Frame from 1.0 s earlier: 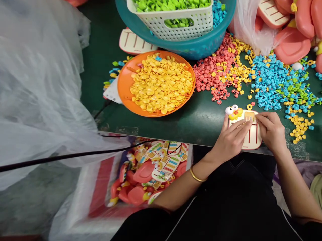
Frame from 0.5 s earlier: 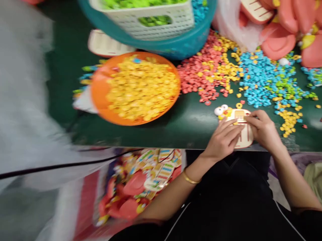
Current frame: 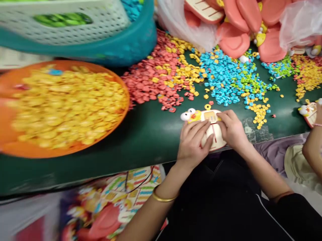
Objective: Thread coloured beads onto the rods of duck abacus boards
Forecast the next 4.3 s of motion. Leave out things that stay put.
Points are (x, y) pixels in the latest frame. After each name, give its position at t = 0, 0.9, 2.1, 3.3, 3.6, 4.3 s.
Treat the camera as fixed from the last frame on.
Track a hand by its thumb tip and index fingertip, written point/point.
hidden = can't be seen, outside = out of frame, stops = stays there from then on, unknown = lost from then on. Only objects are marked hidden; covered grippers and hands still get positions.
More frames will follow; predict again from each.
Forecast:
left hand: (215, 135)/(214, 123) (214, 138)/(215, 128) (216, 137)/(211, 136) (218, 139)/(209, 134) (220, 139)/(209, 137) (220, 140)/(212, 129)
right hand: (220, 120)/(214, 118) (187, 108)/(192, 111) (222, 121)/(216, 121) (220, 123)/(213, 123) (223, 125)/(216, 126) (222, 111)/(220, 114)

